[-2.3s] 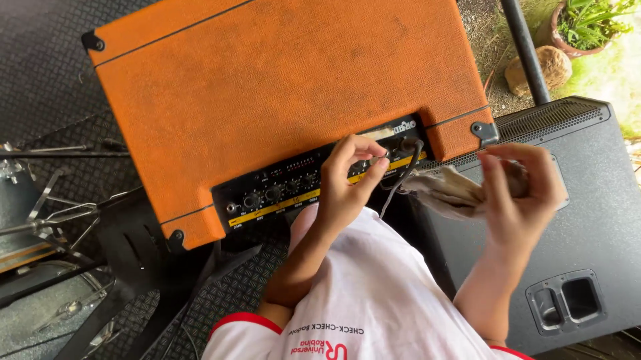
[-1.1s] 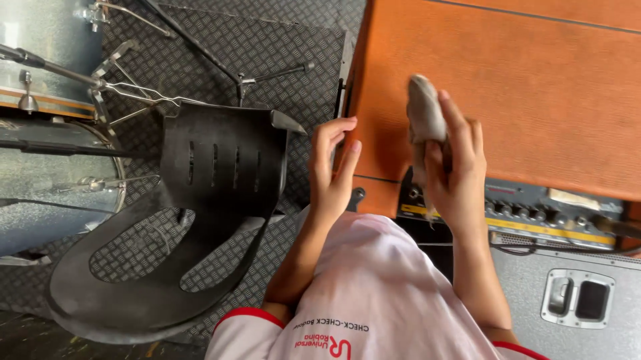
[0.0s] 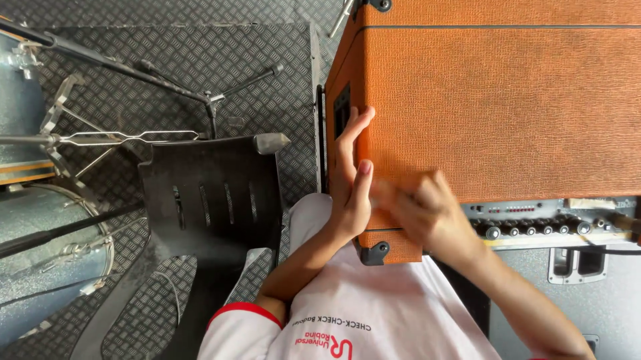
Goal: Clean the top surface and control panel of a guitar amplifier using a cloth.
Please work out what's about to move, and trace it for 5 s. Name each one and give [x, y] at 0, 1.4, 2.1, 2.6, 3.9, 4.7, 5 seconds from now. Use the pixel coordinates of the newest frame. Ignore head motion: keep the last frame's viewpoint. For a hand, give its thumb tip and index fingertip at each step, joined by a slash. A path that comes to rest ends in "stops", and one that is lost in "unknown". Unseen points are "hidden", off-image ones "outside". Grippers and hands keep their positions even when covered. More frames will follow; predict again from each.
gray cleaning cloth: [383, 194] [377, 219] [391, 194] [437, 108] [384, 135] [375, 30] [381, 39]
left hand: [366, 164]/[364, 116] [367, 196]/[372, 154] [390, 219]/[388, 178] [402, 139]/[400, 103] [379, 100]/[365, 58] [380, 93]/[364, 51] [385, 87]/[360, 46]
right hand: [395, 216]/[380, 194] [400, 226]/[383, 207] [403, 204]/[395, 187] [447, 119]/[441, 100] [408, 151]/[389, 131] [384, 67]/[372, 32] [386, 72]/[380, 46]

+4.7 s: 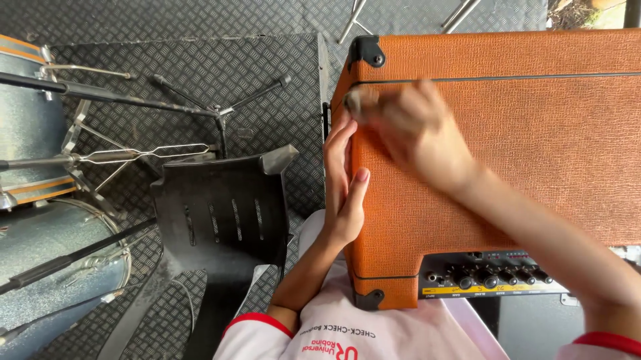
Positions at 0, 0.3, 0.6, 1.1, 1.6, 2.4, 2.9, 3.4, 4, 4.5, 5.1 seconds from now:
gray cleaning cloth: [361, 103] [367, 107] [357, 156] [384, 175] [394, 195] [441, 193] [487, 238] [526, 153] [465, 89] [455, 103] [460, 98]
left hand: [365, 170]/[350, 123] [370, 165]/[346, 120] [361, 166]/[336, 116] [400, 203]/[378, 148] [414, 216]/[402, 158] [422, 227]/[412, 176] [441, 239]/[446, 205] [480, 170]/[489, 146] [481, 152]/[489, 108] [472, 139]/[469, 102] [469, 135]/[456, 102]
right hand: [371, 135]/[357, 107] [373, 136]/[366, 115] [380, 192]/[365, 170] [397, 210]/[390, 186] [403, 232]/[406, 216] [448, 216]/[449, 197] [501, 254]/[500, 239] [537, 157]/[529, 138] [475, 108]/[473, 83] [453, 123]/[454, 105] [457, 126]/[459, 92]

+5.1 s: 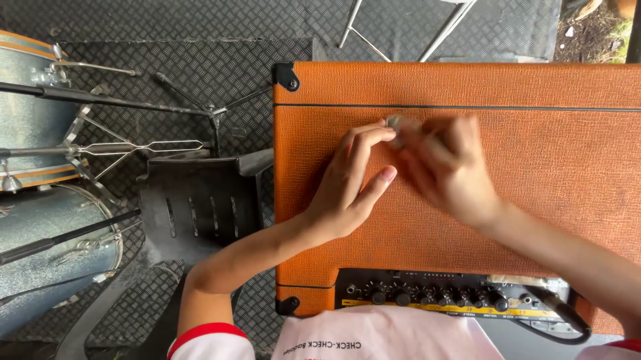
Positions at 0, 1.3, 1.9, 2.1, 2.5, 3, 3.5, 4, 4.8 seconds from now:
gray cleaning cloth: [401, 130] hidden [341, 150] [336, 83] [338, 186] [443, 169] [432, 236] [538, 193] [515, 204]
left hand: [393, 169]/[389, 135] [378, 161]/[372, 141] [347, 149]/[342, 128] [326, 147]/[316, 128] [330, 154]/[330, 139] [370, 249]/[360, 211] [413, 305]/[392, 270] [475, 265]/[469, 245] [548, 251]/[529, 221]
right hand: [398, 156]/[398, 124] [384, 208]/[371, 197] [369, 160]/[355, 146] [345, 104]/[334, 80] [357, 198]/[341, 179] [454, 196]/[444, 172] [467, 241]/[443, 247] [545, 220]/[522, 215] [538, 211]/[517, 208]

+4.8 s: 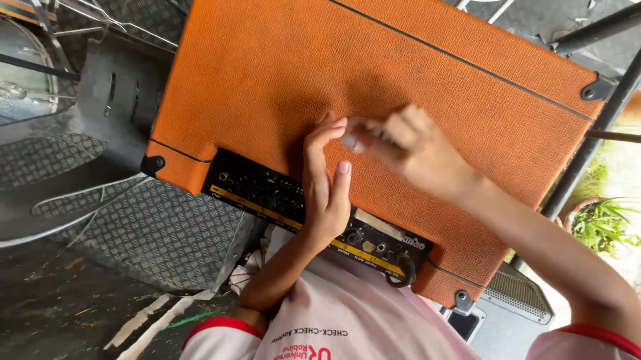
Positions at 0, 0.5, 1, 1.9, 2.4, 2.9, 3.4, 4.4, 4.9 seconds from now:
gray cleaning cloth: [359, 136] [381, 156] [408, 137] [442, 112] [447, 85] [435, 100] [434, 182] [587, 262] [583, 208]
left hand: [345, 159]/[341, 127] [382, 175]/[379, 140] [393, 178]/[391, 145] [383, 148]/[380, 118] [388, 136]/[384, 106] [382, 129]/[381, 102] [402, 147]/[402, 119] [497, 257]/[493, 224] [527, 259]/[536, 221]
right hand: [380, 154]/[356, 137] [397, 174]/[371, 152] [420, 162]/[416, 157] [444, 136]/[440, 118] [446, 114]/[446, 94] [438, 125]/[434, 102] [434, 198]/[430, 173] [567, 253]/[571, 254] [560, 214]/[611, 179]

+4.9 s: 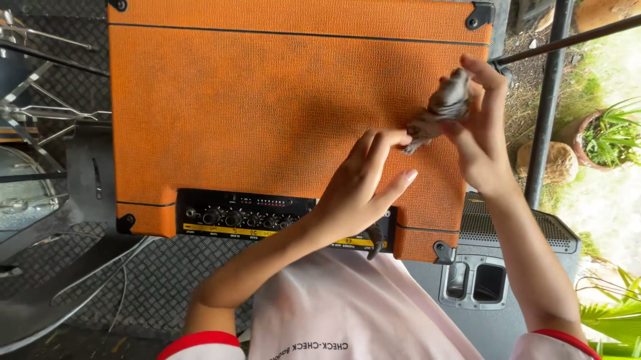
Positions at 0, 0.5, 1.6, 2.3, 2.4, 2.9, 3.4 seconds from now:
gray cleaning cloth: [443, 108] [429, 148] [421, 119] [416, 60] [416, 80] [398, 146] [402, 208]
left hand: [414, 175]/[405, 137] [413, 145]/[397, 150] [426, 94]/[422, 48] [421, 73]/[406, 17] [421, 72]/[406, 17] [424, 72]/[410, 19] [413, 153]/[410, 114]
right hand: [434, 123]/[460, 72] [441, 138]/[476, 108] [443, 62]/[437, 25] [407, 112]/[405, 57] [405, 123]/[403, 87] [409, 165]/[402, 133] [414, 223]/[404, 194]

